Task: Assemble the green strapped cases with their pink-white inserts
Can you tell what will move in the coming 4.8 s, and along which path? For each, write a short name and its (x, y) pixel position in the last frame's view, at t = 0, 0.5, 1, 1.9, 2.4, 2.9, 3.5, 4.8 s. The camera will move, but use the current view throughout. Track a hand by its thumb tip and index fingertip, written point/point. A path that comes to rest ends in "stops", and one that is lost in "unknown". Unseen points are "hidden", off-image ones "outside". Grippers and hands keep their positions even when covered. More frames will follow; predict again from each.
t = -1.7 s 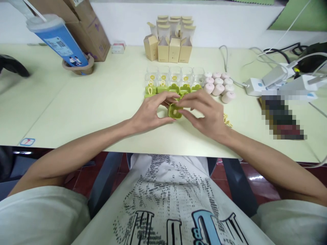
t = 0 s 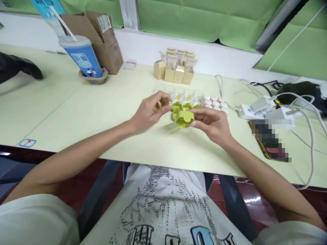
green plastic case lid: (184, 118) (160, 109) (162, 111) (170, 110) stops
green plastic case lid: (177, 106) hidden hidden (176, 107) (177, 108) (171, 117) (159, 134) (175, 118)
green plastic case lid: (175, 115) (175, 115) (175, 115) (175, 115) (180, 116) (171, 130) (174, 135) (174, 135)
left hand: (172, 107)/(170, 105) (158, 114)/(155, 113) (160, 114)/(154, 114) (158, 111)/(155, 105) (159, 110)/(156, 105) (154, 93)/(144, 101) (164, 134)/(169, 118) (181, 130)/(184, 112)
right hand: (189, 124)/(188, 113) (170, 109)/(168, 112) (169, 112)/(167, 115) (181, 106)/(177, 106) (181, 107)/(175, 110) (175, 118)/(170, 122) unknown

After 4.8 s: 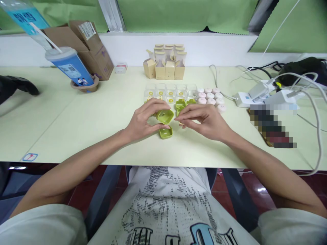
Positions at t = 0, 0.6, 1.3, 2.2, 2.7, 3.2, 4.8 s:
green plastic case lid: (165, 116) (166, 113) (170, 121) (171, 119) (173, 126) (174, 127) (169, 98)
yellow loop strap: (180, 122) (180, 112) (174, 119) (173, 119) hidden hidden hidden
left hand: (171, 128)/(172, 110) (170, 121)/(173, 106) (173, 128)/(177, 113) (175, 129)/(176, 114) (174, 130)/(181, 120) (174, 120)/(168, 124) (145, 100)/(140, 94)
right hand: (181, 120)/(175, 122) (181, 116)/(176, 119) (180, 123)/(171, 119) (175, 126)/(175, 114) (171, 130)/(174, 119) (171, 131)/(176, 121) (161, 101)/(171, 98)

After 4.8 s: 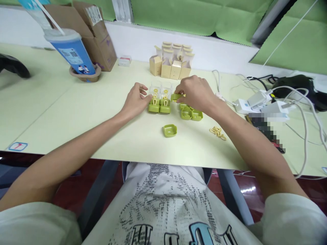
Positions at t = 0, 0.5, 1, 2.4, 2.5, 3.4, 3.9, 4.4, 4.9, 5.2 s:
green plastic case lid: (176, 97) (174, 101) (173, 104) stops
green plastic case lid: (170, 131) (170, 131) (170, 131) (170, 131) (170, 131) (174, 131) (176, 131) (177, 131) (177, 133) (178, 135)
yellow loop strap: hidden hidden hidden hidden hidden (190, 122) (192, 119) (189, 116) (178, 131) hidden
left hand: (150, 97)/(145, 91) (152, 99)/(149, 94) (150, 99)/(149, 94) (169, 113)/(168, 107) (174, 138)/(176, 125) (175, 138)/(182, 122) (176, 139)/(183, 119) (180, 140)/(183, 116) (177, 141)/(185, 118) (177, 144)/(185, 118)
right hand: (168, 100)/(177, 98) (180, 98)/(174, 99) (179, 100)/(173, 99) (204, 113)/(212, 113) (214, 125)/(217, 119) (192, 125)/(195, 122) (187, 125)/(189, 118) (187, 121)/(183, 115) (182, 135)/(179, 137) (180, 137)/(179, 141)

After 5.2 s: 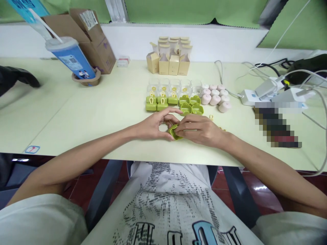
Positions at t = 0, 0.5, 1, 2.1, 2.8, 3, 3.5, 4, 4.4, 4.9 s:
green plastic case lid: (176, 132) (176, 128) (177, 131) (179, 126) (185, 121) (184, 125) (181, 124) (180, 128) (174, 123) (172, 101)
left hand: (176, 142)/(183, 114) (177, 135)/(181, 113) (177, 137)/(178, 118) (181, 135)/(183, 118) (178, 122)/(177, 110) (180, 122)/(175, 124) (177, 116)/(172, 122) (177, 120)/(173, 125) (172, 112)/(173, 113) (146, 91)/(142, 88)
right hand: (178, 135)/(177, 139) (181, 136)/(174, 136) (179, 137)/(177, 141) (177, 129)/(173, 123) (181, 120)/(183, 116) (179, 127)/(181, 119) (181, 124)/(183, 118) (179, 130)/(181, 123) (182, 128)/(174, 116) (180, 102)/(178, 107)

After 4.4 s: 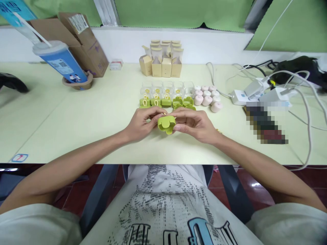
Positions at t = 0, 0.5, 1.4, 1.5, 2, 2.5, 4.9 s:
green plastic case lid: (167, 125) (160, 103) (162, 108) (162, 108) (166, 107) stops
green plastic case lid: (177, 101) hidden hidden hidden hidden hidden (168, 115)
green plastic case lid: (178, 107) (178, 107) (178, 107) (178, 107) (178, 107) (178, 107) (174, 124)
left hand: (164, 114)/(166, 115) (139, 94)/(135, 91) (147, 116)/(141, 89) (147, 117)/(141, 89) (147, 115)/(141, 92) (147, 114)/(141, 93) (143, 83)/(145, 82)
right hand: (173, 129)/(166, 119) (173, 104)/(171, 109) (168, 108)/(166, 108) (168, 108)/(166, 108) (177, 99)/(173, 103) (170, 104)/(167, 99) (175, 115)/(172, 120)

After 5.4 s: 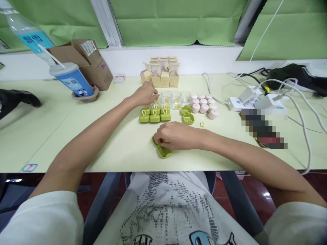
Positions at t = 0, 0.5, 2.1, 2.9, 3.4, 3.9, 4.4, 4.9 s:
green plastic case lid: (156, 140) (158, 139) (160, 127) (167, 131) (167, 132) (167, 131) (167, 125) (169, 129)
yellow loop strap: (202, 125) (202, 125) hidden (165, 129) (166, 128) (167, 127) (169, 126) hidden
left hand: (159, 97)/(156, 100) (161, 93)/(164, 91) (158, 132)/(166, 125) (165, 138)/(170, 119) (165, 138)/(171, 121) (168, 137)/(173, 122) (165, 130)/(170, 116) (168, 134)/(172, 119)
right hand: (164, 142)/(164, 148) (181, 94)/(175, 92) unknown

